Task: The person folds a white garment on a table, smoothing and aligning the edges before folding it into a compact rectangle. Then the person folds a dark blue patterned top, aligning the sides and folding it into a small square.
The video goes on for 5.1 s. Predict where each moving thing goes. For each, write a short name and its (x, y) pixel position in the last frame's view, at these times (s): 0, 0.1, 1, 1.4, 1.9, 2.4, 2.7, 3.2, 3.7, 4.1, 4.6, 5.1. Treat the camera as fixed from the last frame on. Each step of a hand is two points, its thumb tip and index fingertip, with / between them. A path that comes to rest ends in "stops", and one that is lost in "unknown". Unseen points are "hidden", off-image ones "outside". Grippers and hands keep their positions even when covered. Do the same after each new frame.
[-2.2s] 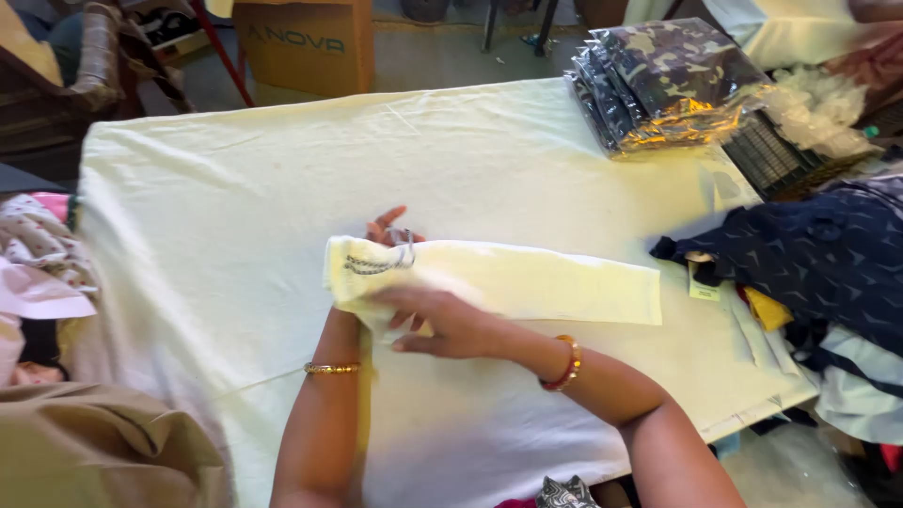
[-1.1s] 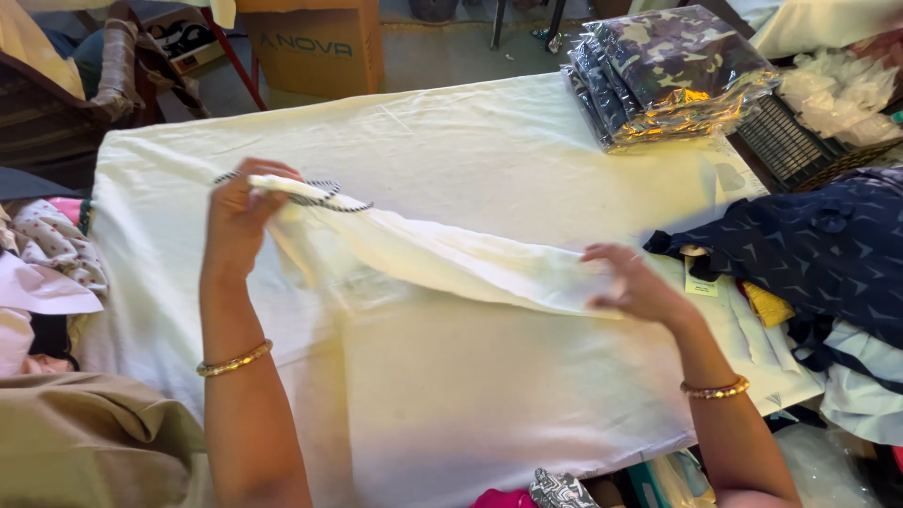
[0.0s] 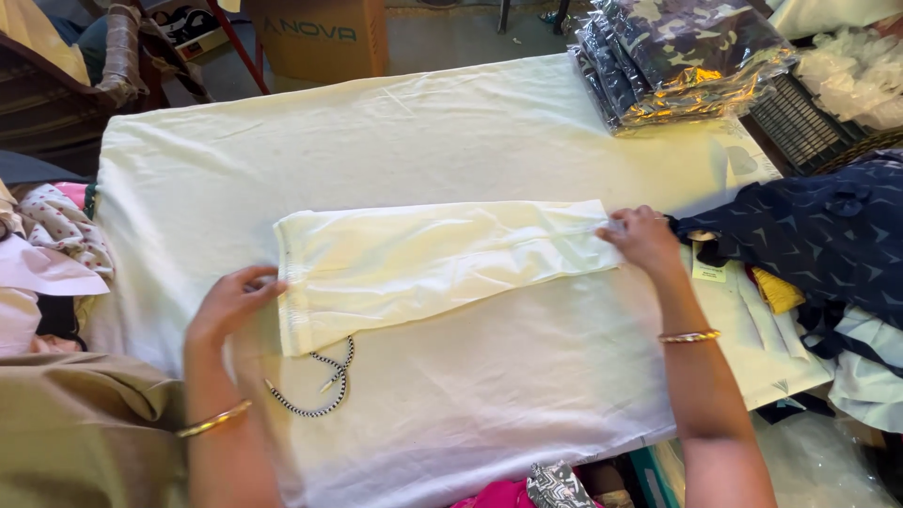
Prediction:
white drawstring pants: (440, 262) (440, 262) (473, 230) (458, 242) (458, 238) (457, 234) (455, 232) (465, 233) (475, 234) stops
left hand: (283, 286)/(278, 277) (304, 275)/(294, 273) (308, 246)/(295, 215) (307, 278)/(286, 246) (324, 315)/(281, 263) (266, 302)/(275, 303) (233, 311)/(241, 315) (202, 290)/(207, 306) (323, 233)/(331, 242) (356, 245)/(363, 225) (316, 232)/(330, 226) (339, 249)/(340, 240)
right hand: (597, 234)/(616, 217) (581, 233)/(607, 217) (657, 184)/(649, 181) (557, 226)/(551, 209) (343, 302)/(297, 277) (366, 277)/(309, 258) (360, 278)/(324, 264) (343, 261)/(339, 258) (354, 252)/(343, 232) (344, 256)/(331, 248) (346, 259)/(334, 246) (337, 262)/(330, 247)

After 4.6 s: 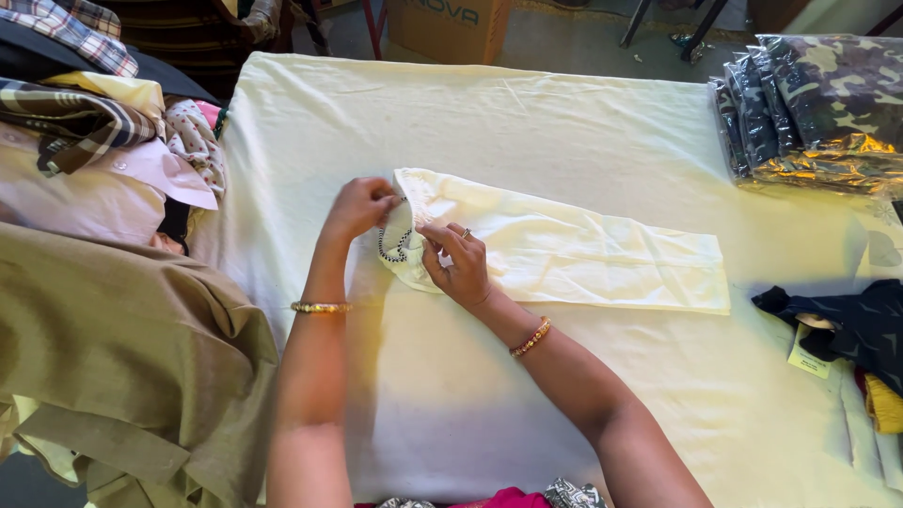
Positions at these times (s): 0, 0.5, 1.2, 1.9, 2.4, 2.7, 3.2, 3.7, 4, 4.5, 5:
white drawstring pants: (557, 250) (559, 248) (548, 246) (546, 246) (547, 246) (551, 247) (546, 245) (534, 247) (526, 245) (509, 253) (512, 250)
left hand: (396, 206)/(410, 203) (411, 228)/(414, 219) (393, 248)/(392, 236) (384, 232)/(398, 245) (407, 253)/(384, 252) (405, 248)/(390, 254) (398, 239)/(386, 242) (391, 239)/(373, 248) (404, 245)/(368, 232) (373, 247)/(375, 216) (471, 246)/(473, 204)
right hand: (427, 242)/(421, 228) (417, 243)/(416, 227) (414, 262)/(404, 251) (411, 284)/(394, 273) (432, 223)/(425, 213) (412, 198)/(422, 159) (410, 242)/(403, 196) (683, 256)/(723, 232) (665, 253)/(707, 237) (668, 247)/(696, 214) (490, 269)/(492, 228)

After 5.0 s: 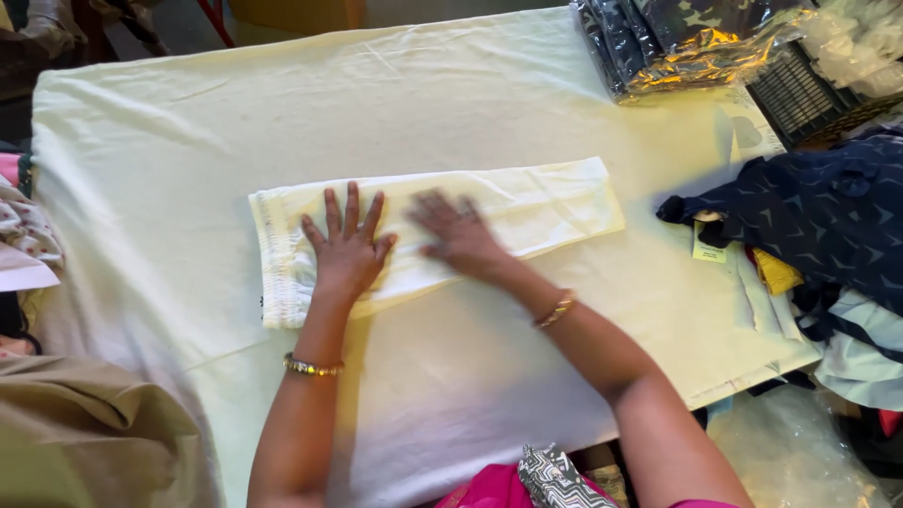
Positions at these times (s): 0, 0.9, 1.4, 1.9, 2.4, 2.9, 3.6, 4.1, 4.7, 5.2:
white drawstring pants: (435, 229) (451, 215) (445, 216) (454, 221) (439, 225) (434, 224) (421, 213) (397, 241) (410, 228) (422, 235)
left hand: (392, 236)/(381, 192) (367, 205)/(348, 170) (380, 281)/(375, 259) (395, 350)/(380, 292) (365, 339)/(375, 294) (296, 299)/(273, 263) (267, 232)/(230, 219) (230, 217)/(211, 226) (171, 195)/(142, 179) (265, 238)/(231, 196)
right hand: (418, 254)/(408, 211) (491, 207)/(491, 168) (455, 229)/(441, 194) (331, 227)/(317, 192) (566, 176)/(580, 145) (590, 210)/(612, 164) (603, 216)/(586, 200) (554, 261)/(537, 198) (643, 157)/(648, 154) (575, 191)/(579, 158)

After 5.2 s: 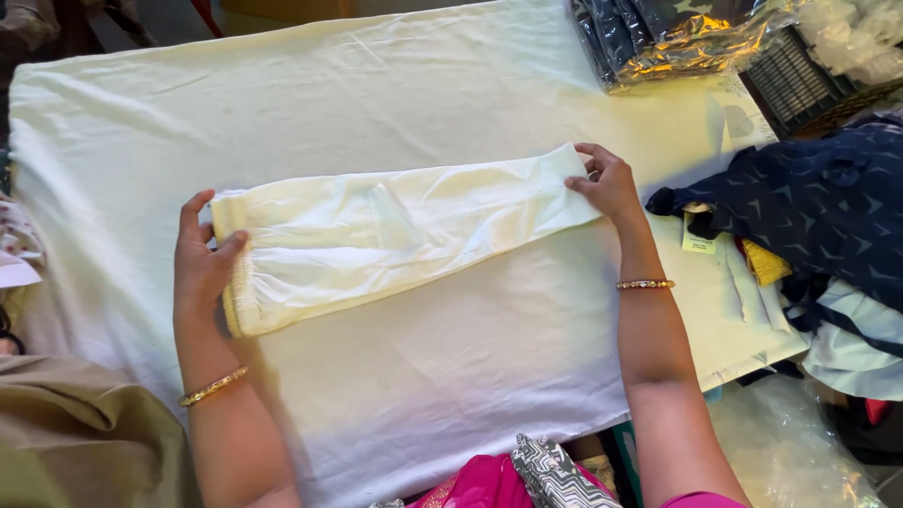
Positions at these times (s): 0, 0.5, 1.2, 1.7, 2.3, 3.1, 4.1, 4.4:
white drawstring pants: (409, 230) (406, 228) (404, 225) (415, 230) (413, 228) (362, 240) (367, 240) (369, 241)
left hand: (247, 234)/(211, 192) (358, 226)/(339, 184) (365, 235)/(344, 194) (322, 229)/(309, 196) (400, 235)/(395, 204) (402, 202)/(371, 162) (449, 247)/(428, 201) (411, 225)/(385, 188)
right hand: (566, 185)/(571, 151) (396, 263)/(387, 205) (450, 219)/(448, 176) (481, 199)/(486, 161) (571, 187)/(603, 153) (423, 238)/(416, 207) (461, 245)/(456, 199) (459, 238)/(462, 191)

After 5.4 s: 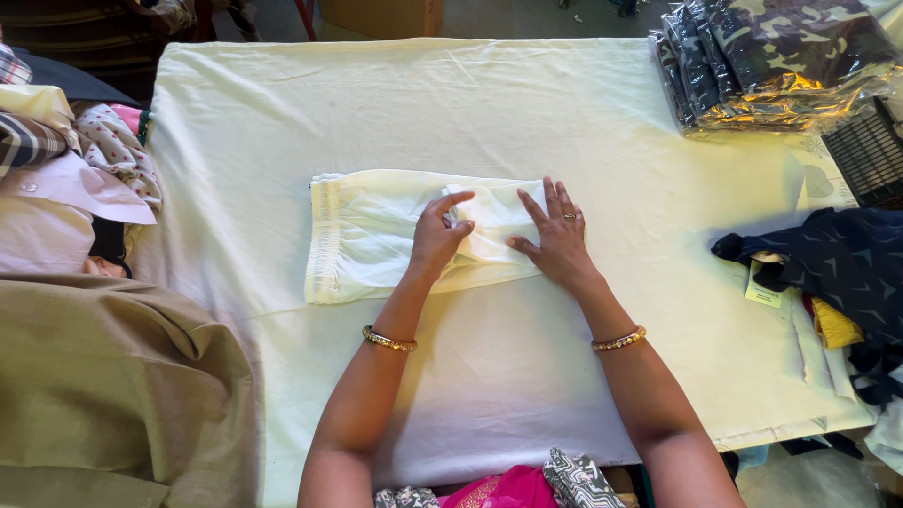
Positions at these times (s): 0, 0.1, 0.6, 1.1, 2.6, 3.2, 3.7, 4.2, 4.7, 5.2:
white drawstring pants: (427, 233) (428, 233) (424, 233) (425, 234) (372, 240) (379, 242) (445, 236) (436, 232) (440, 232) (445, 225)
left hand: (476, 227)/(471, 192) (471, 225)/(471, 196) (451, 233)/(453, 198) (494, 239)/(482, 201) (325, 228)/(322, 216) (342, 227)/(320, 165) (413, 209)/(436, 169) (436, 223)/(411, 180) (404, 216)/(357, 199) (399, 219)/(380, 168)
right hand: (505, 241)/(520, 192) (502, 243)/(516, 192) (492, 252)/(498, 209) (523, 233)/(548, 194) (391, 251)/(394, 208) (420, 238)/(446, 183) (514, 267)/(522, 229) (437, 236)/(437, 189) (473, 218)/(504, 185) (487, 213)/(494, 174)

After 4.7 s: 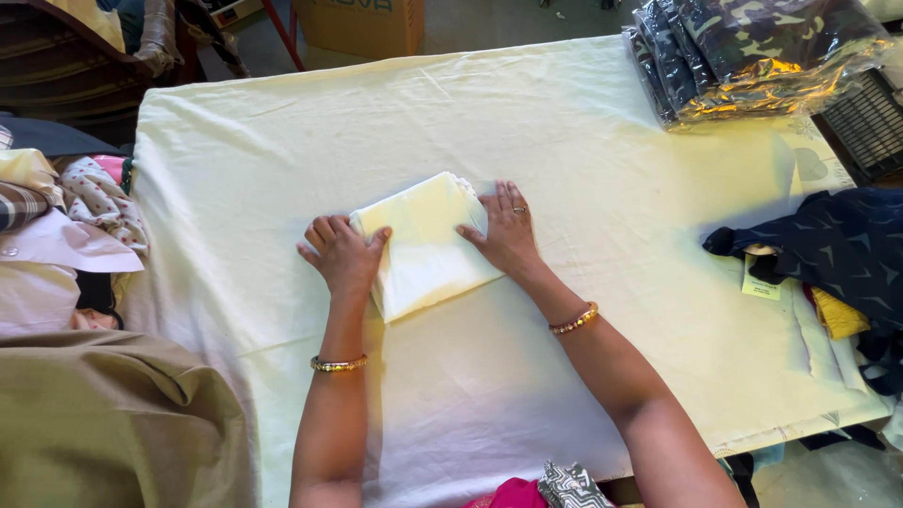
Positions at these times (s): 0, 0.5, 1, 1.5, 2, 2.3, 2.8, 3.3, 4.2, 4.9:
white drawstring pants: (427, 244) (429, 239) (427, 231) (430, 226) (502, 178) (573, 133) (482, 143) (247, 132) (220, 134) (208, 129)
dark blue patterned top: (835, 247) (835, 247) (835, 247) (835, 247) (835, 247) (835, 247) (835, 247) (835, 247) (835, 247) outside
left hand: (390, 232)/(343, 220) (384, 236)/(359, 188) (393, 237)/(380, 199) (391, 239)/(379, 190) (458, 205)/(445, 144) (529, 167)/(521, 101) (442, 172)/(434, 110) (226, 162)/(206, 103) (250, 160)/(231, 143) (381, 245)/(369, 201)
right hand: (458, 227)/(486, 192) (469, 222)/(471, 183) (474, 221)/(468, 188) (484, 221)/(468, 186) (550, 178)/(532, 149) (620, 143)/(605, 112) (527, 165)/(520, 117) (325, 154)/(299, 97) (402, 192)/(398, 159) (796, 269)/(811, 243)

